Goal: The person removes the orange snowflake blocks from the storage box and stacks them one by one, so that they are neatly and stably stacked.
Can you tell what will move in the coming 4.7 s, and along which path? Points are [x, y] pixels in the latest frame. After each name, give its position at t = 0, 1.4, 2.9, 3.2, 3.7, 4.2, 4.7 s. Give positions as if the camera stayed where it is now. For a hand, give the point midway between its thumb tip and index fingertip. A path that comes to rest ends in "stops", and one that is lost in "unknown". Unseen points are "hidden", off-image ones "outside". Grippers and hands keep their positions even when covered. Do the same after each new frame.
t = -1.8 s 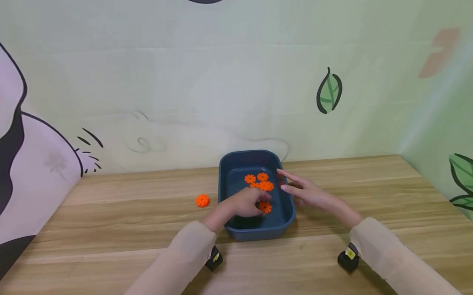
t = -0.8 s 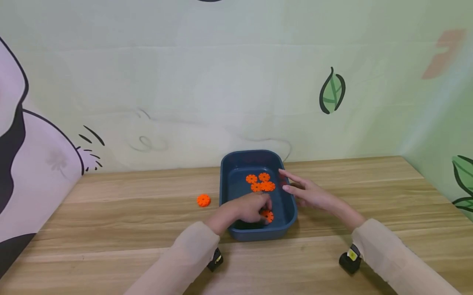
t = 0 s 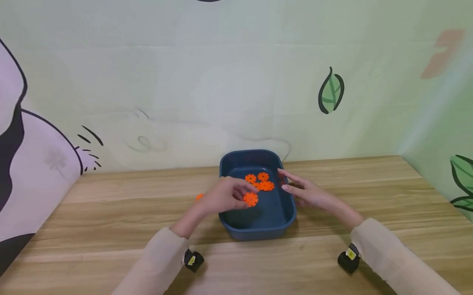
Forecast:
orange snowflake block: [251, 199] [203, 192] [203, 198] stops
left hand: [250, 196] [206, 188] [205, 194] [205, 192] [210, 183] [227, 175] [247, 175]

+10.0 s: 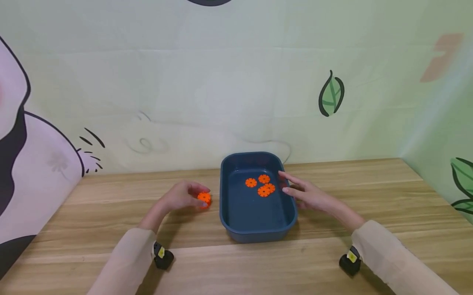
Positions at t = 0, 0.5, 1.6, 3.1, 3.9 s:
orange snowflake block: [264, 191] [264, 191] [264, 191] [262, 193] [258, 208]
left hand: [208, 194] [207, 196] [223, 176] [263, 193] [257, 204]

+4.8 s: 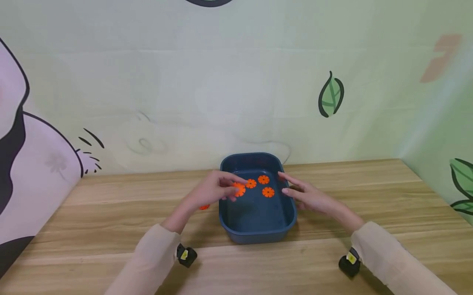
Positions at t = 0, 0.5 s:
orange snowflake block: [238, 189] [216, 188]
left hand: [239, 184] [220, 184]

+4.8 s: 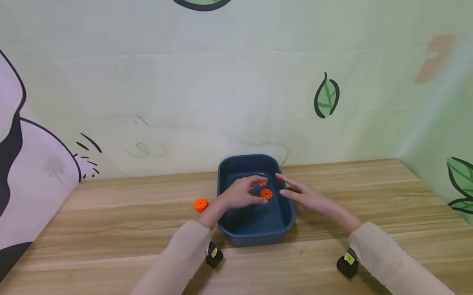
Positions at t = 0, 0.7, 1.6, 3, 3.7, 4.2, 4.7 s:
orange snowflake block: [266, 194] [267, 200] [260, 202] [211, 190] [201, 195] [200, 199] [200, 201]
left hand: [262, 186] [265, 195] [258, 196] [214, 186] [204, 190] [203, 194] [203, 196]

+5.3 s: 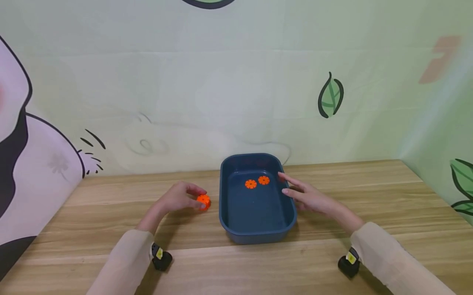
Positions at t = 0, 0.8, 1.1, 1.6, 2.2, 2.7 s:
left hand: [206, 195] [206, 187] [212, 183] [229, 176] [250, 174] unknown

